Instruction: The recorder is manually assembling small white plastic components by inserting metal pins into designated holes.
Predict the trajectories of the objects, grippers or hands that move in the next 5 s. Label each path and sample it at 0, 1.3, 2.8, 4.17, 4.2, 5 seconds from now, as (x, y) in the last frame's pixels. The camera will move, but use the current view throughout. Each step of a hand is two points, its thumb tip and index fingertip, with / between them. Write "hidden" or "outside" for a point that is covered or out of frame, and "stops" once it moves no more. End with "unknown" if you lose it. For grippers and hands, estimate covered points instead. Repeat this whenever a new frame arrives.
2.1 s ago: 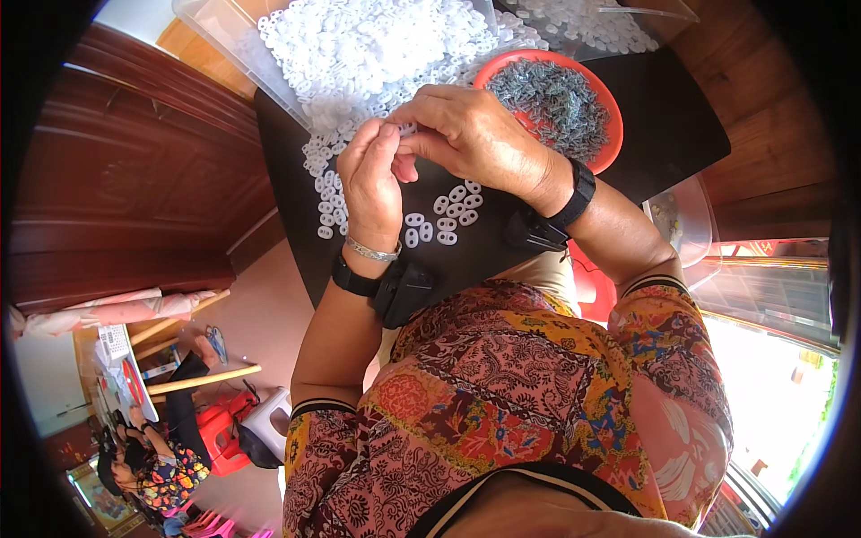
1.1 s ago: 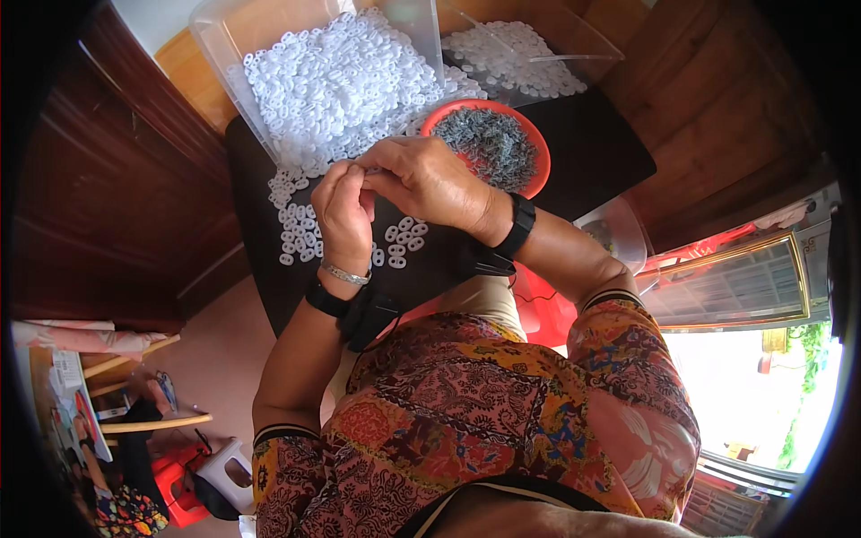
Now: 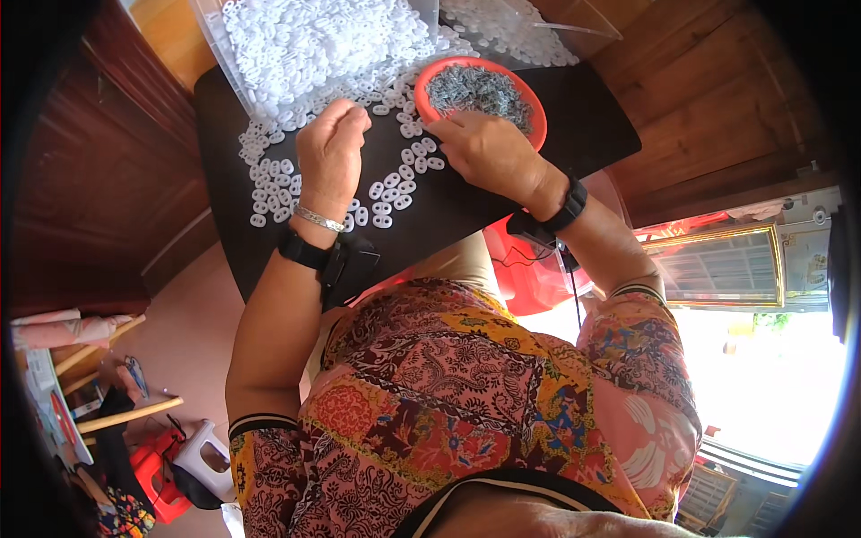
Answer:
orange bowl of metal pins: (480, 102) (535, 115) stops
loose bunch of white plastic ovals: (272, 182) (272, 182) (337, 199) (351, 177) stops
left hand: (360, 111)/(365, 127) (348, 112)/(354, 127) (320, 162)/(291, 133) (255, 137)/(257, 97) (254, 138)/(258, 98) (323, 176)/(306, 127)
right hand: (452, 147)/(439, 133) (515, 151)/(507, 146) (437, 193)/(430, 156) (441, 180)/(435, 157) stops

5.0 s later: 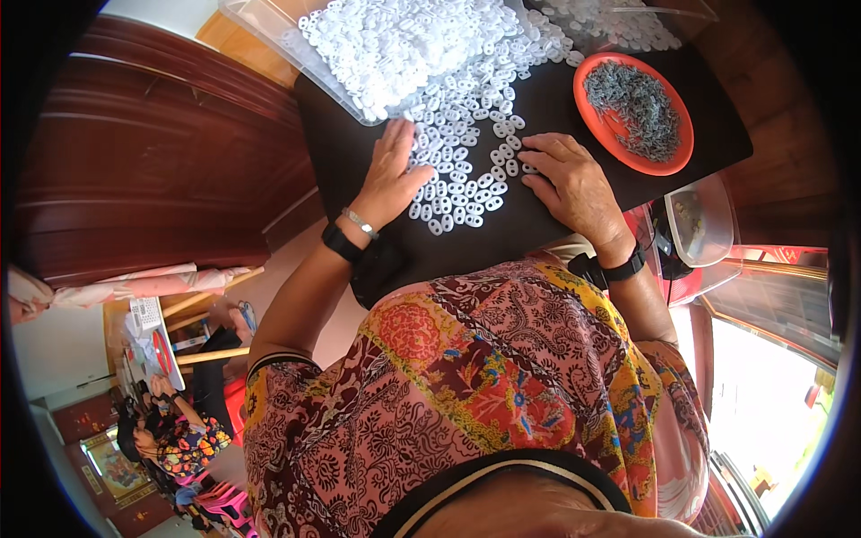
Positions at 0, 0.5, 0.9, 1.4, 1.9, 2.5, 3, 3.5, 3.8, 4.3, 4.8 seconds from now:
loose bunch of white plastic ovals: (451, 175) (453, 167) (453, 167) (447, 167) (452, 136) (481, 133) (503, 119) (511, 88) stops
left hand: (426, 168)/(407, 123) (365, 145)/(362, 133) (382, 135)/(374, 113) (382, 136)/(378, 113) (390, 186)/(378, 153) (444, 184)/(419, 128) (458, 122)/(458, 109) (283, 200)/(341, 180) (182, 415)/(251, 389) (361, 40)/(385, 42) (419, 97)/(427, 101)
right hand: (535, 178)/(529, 156) (536, 178)/(530, 156) (534, 181)/(531, 161) (471, 226)/(441, 216) (520, 149)/(507, 131) (510, 207)/(511, 194) (517, 176)/(510, 158) (464, 242)/(455, 232) (454, 228)/(452, 222) (536, 178)/(529, 163) (463, 113)/(461, 109)

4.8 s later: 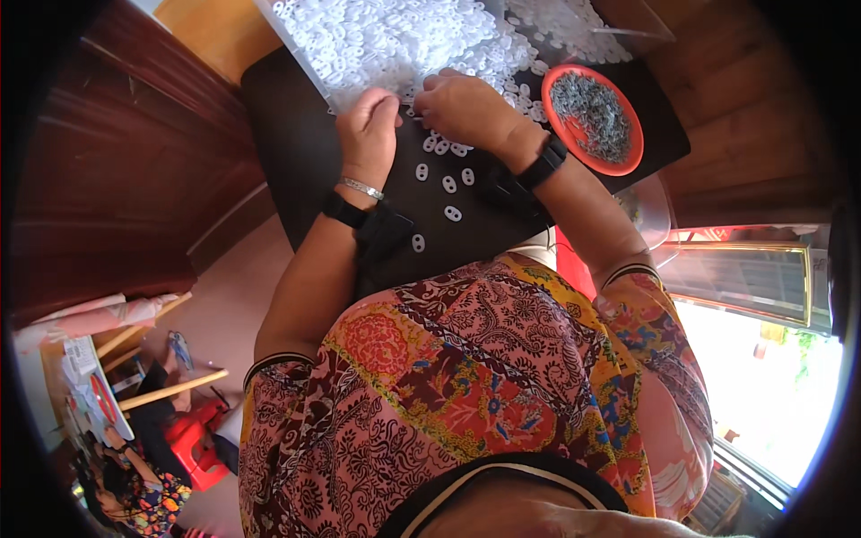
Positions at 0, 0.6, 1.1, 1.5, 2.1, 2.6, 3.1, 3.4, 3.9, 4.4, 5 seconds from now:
white two-hole plastic piece: hidden (395, 96) (403, 97) (418, 106) (417, 108) (412, 112) (411, 113) (410, 111) (437, 94) (456, 81) (469, 89)
left hand: (389, 97)/(395, 101) (387, 93)/(393, 93) (395, 98)/(402, 100) (423, 117)/(420, 119) (420, 113)/(419, 127) (409, 110)/(413, 124) (408, 111)/(412, 124) (407, 111)/(411, 123) (434, 94)/(439, 112) (454, 79)/(461, 92) (468, 88)/(472, 102)
right hand: (430, 115)/(427, 111) (410, 123)/(410, 115) (425, 104)/(425, 100) (425, 109)/(424, 107) (437, 112)/(433, 104) (570, 111)/(569, 108) (583, 109)/(581, 106) (573, 112)/(569, 112) (574, 111)/(572, 112) (568, 120)/(566, 119) (581, 103)/(578, 98)

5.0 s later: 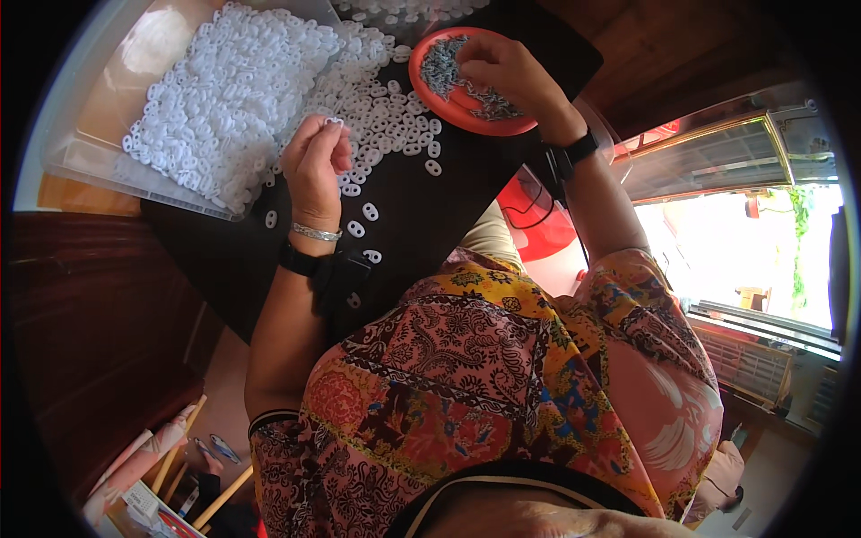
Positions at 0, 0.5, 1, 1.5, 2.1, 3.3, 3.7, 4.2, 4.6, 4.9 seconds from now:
white two-hole plastic piece: (334, 121) (324, 119) (336, 121) (332, 121) (335, 122) (327, 124) (311, 123) stops
left hand: (332, 122)/(344, 132) (321, 124)/(338, 130) (333, 124)/(348, 135) (330, 122)/(342, 136) (335, 125)/(344, 138) (330, 125)/(339, 137) (309, 123)/(321, 133) stops
right hand: (462, 71)/(458, 66) (411, 140)/(417, 139) (425, 104)/(426, 104) (338, 101)/(338, 114) (338, 106)/(337, 116) (343, 104)/(343, 113) (362, 114)/(361, 108) (364, 131)/(356, 124) (368, 127)/(361, 117) (363, 117)/(360, 113)

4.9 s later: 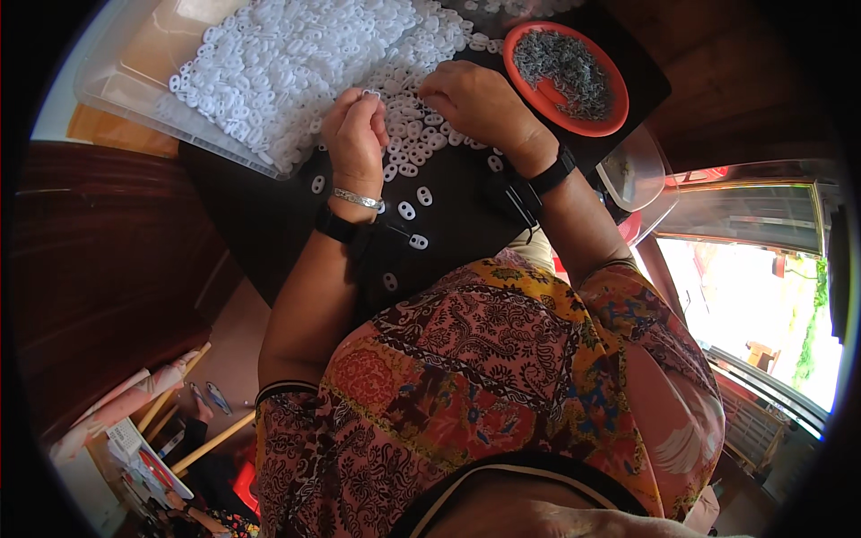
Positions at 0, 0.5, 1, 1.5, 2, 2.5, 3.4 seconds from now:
white two-hole plastic piece: (376, 93) (385, 94) (400, 101) (393, 100) (391, 101) (389, 98) (403, 105)
white two-hole plastic piece: hidden (417, 77) (414, 82) (403, 91) (398, 93) (396, 94) (406, 105)
right hand: (429, 98)/(426, 94) (429, 73)/(417, 67) (422, 80)/(412, 76) (410, 96)/(402, 87) (404, 115)/(402, 88) (403, 122)/(400, 89) (404, 119)/(403, 104)

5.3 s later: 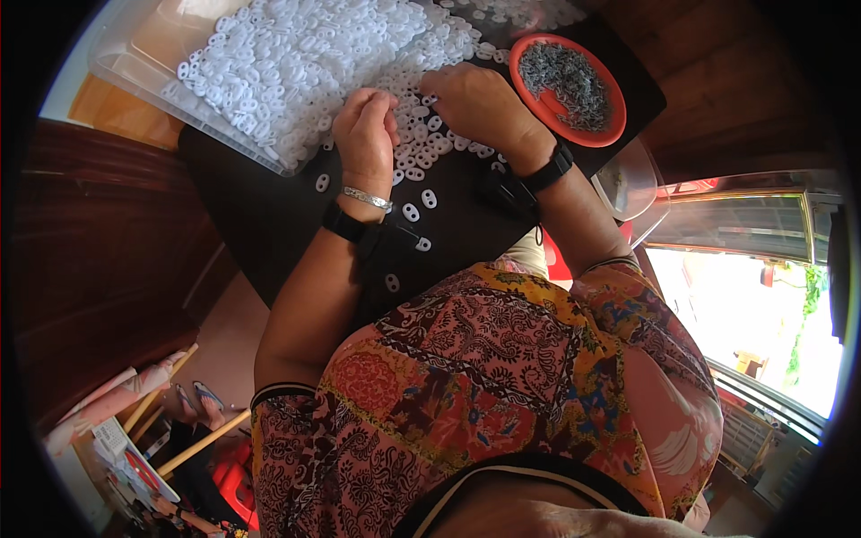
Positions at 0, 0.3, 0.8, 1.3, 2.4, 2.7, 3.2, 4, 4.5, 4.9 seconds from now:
white two-hole plastic piece: (429, 98) (417, 79) (396, 86) (394, 95) (399, 96) (407, 100) hidden hidden hidden hidden
left hand: (382, 92)/(395, 103) (387, 93)/(400, 102) (401, 100)/(411, 109) (386, 96)/(396, 103) (393, 96)/(400, 101) (411, 100)/(411, 111) (398, 99)/(402, 108) stops
right hand: (442, 95)/(432, 90) (433, 90)/(417, 79) (411, 90)/(396, 82) (405, 101)/(401, 94) (411, 97)/(410, 90) (419, 102)/(416, 94) (476, 62)/(475, 51) (566, 93)/(565, 88) (570, 90)/(562, 85) (555, 107)/(550, 103)

